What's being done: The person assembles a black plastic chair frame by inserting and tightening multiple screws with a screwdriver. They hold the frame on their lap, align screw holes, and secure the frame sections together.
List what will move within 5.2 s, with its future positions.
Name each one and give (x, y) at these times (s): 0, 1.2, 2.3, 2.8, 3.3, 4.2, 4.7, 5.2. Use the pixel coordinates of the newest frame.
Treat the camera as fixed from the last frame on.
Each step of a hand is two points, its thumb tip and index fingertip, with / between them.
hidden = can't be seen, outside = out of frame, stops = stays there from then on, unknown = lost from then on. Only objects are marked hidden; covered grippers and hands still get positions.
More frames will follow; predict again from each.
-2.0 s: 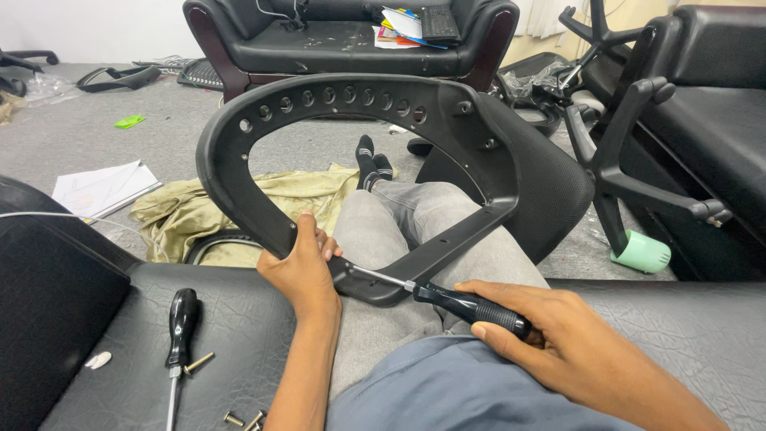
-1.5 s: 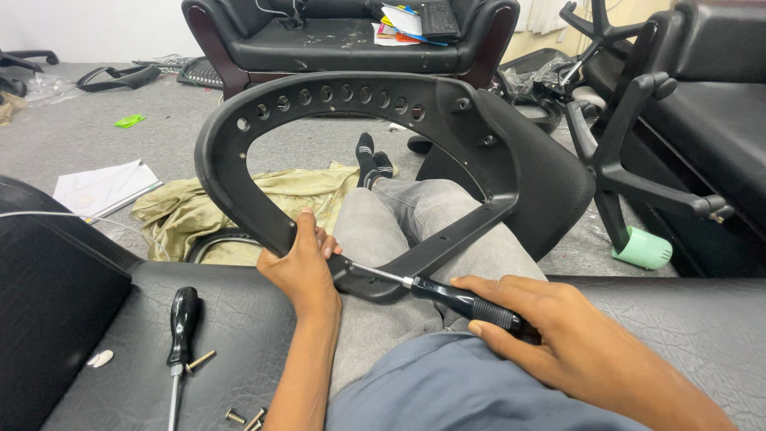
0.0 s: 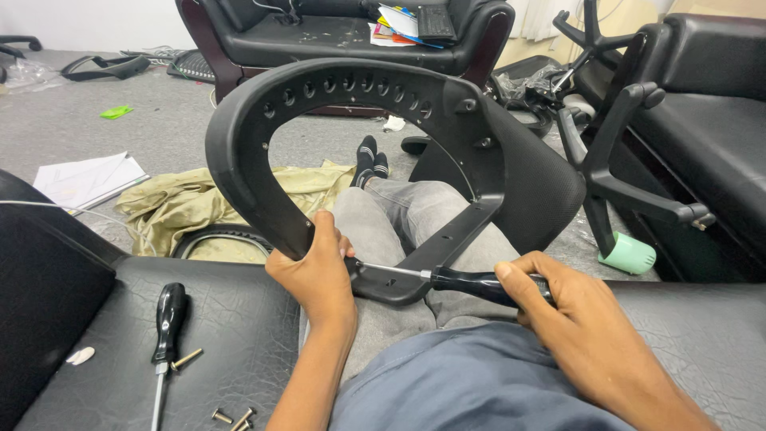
right hand: (508, 281)/(513, 294) (508, 306)/(500, 263) (520, 288)/(515, 277) (512, 282)/(508, 303) (505, 299)/(492, 274) (518, 266)/(510, 285) (500, 327)/(486, 285) (499, 280)/(500, 265)

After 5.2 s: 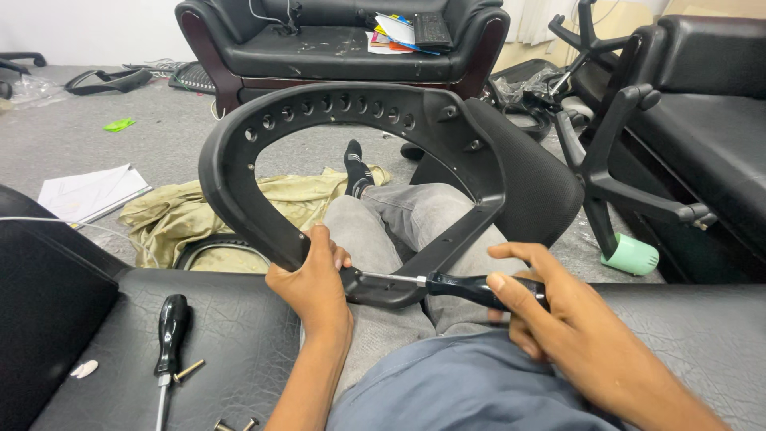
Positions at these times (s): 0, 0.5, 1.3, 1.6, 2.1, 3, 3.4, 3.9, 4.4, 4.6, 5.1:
black plastic armrest frame: (317, 98) (315, 105) (274, 162) (244, 184) (178, 167) (256, 229) stops
black-handled screwdriver: (452, 285) (447, 280) (447, 210) (443, 250) (368, 273) (355, 226) (365, 220) (410, 208) (508, 154) (497, 168) (432, 241)
black plastic armrest frame: (219, 244) (219, 244) (219, 244) (219, 244) (219, 244) (219, 244) (192, 187) (248, 168) (245, 115) (271, 140) (256, 241)
thin white cable: (51, 220) (51, 220) (51, 220) (51, 220) (51, 220) (51, 220) (51, 220) (91, 201) (84, 204) (80, 236) (84, 328)
left hand: (320, 226)/(320, 244) (318, 225)/(318, 248) (288, 245)/(289, 260) (261, 248)/(263, 260) (207, 176)/(221, 176) (295, 209)/(261, 188) (291, 195)/(274, 190) (301, 162)/(285, 190) (290, 72)/(312, 106) (269, 124)/(279, 179) (276, 235)/(338, 252)
right hand: (494, 286)/(496, 271) (481, 300)/(483, 263) (472, 216)/(485, 202) (473, 251)/(493, 241) (395, 280)/(409, 265) (392, 243)/(411, 228) (395, 238)/(406, 221) (428, 232)/(417, 206) (519, 190)/(522, 155) (514, 216)/(518, 178) (452, 258)/(438, 244)

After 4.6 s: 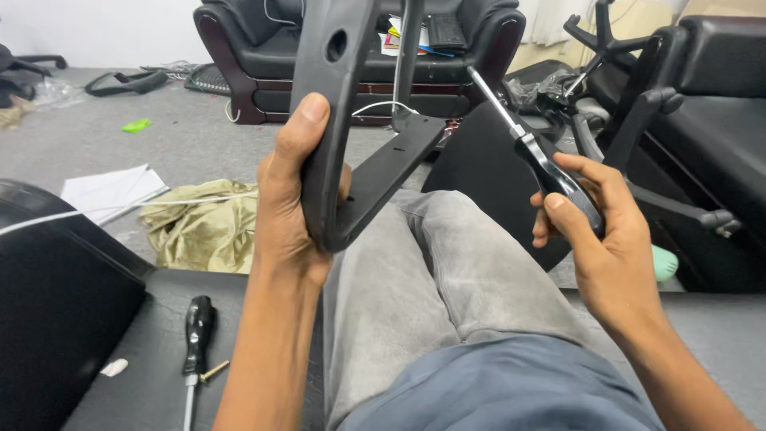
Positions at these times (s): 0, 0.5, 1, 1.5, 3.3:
black-handled screwdriver: (535, 156) (462, 230) (479, 201) (449, 231) (435, 245)
black plastic armrest frame: (335, 114) (332, 215) (316, 222) (410, 206) (384, 229)
thin white cable: (150, 205) (145, 301) (126, 301) (163, 308) (170, 276)
left hand: (314, 103)/(319, 160) (308, 218)/(368, 237) (303, 221)/(367, 245) (382, 232)/(403, 275) outside
right hand: (551, 205)/(556, 167) (482, 247)/(467, 233) (495, 233)/(479, 221) (450, 260)/(431, 244) (439, 280)/(436, 279)

